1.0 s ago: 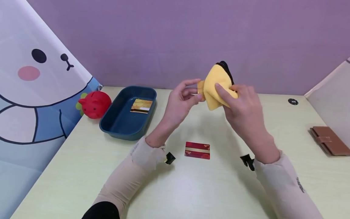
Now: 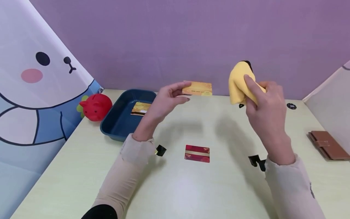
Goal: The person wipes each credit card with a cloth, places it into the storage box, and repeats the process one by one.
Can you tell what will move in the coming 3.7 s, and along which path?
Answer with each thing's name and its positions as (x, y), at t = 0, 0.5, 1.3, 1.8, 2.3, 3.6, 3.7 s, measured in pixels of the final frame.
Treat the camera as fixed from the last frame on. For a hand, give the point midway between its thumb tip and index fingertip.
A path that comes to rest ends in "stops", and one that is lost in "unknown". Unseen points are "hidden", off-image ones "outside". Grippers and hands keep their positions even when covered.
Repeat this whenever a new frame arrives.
yellow and black cloth: (242, 83) (242, 82) (221, 90) (219, 92) (240, 84) (239, 88) hidden
gold credit card: (197, 89) (197, 86) (206, 95) (204, 97) (201, 84) (206, 93) hidden
left hand: (189, 89) (187, 90) (198, 92) (199, 93) (187, 83) (192, 89) unknown
right hand: (248, 87) (248, 86) (226, 95) (223, 98) (245, 88) (241, 93) unknown

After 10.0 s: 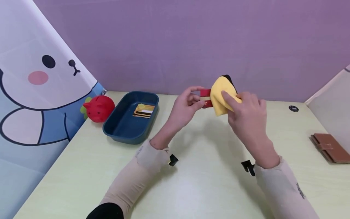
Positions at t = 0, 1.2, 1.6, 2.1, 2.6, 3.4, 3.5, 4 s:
yellow and black cloth: (224, 95) (241, 86) (225, 93) (225, 95) (240, 89) (220, 95) (224, 95) hidden
red credit card: (208, 98) (204, 89) (208, 98) (209, 100) (207, 91) (206, 99) (208, 99) hidden
left hand: (203, 95) (196, 89) (203, 96) (205, 97) (195, 89) (205, 96) (204, 96) unknown
right hand: (228, 100) (246, 91) (230, 98) (229, 99) (243, 93) (224, 101) (227, 100) unknown

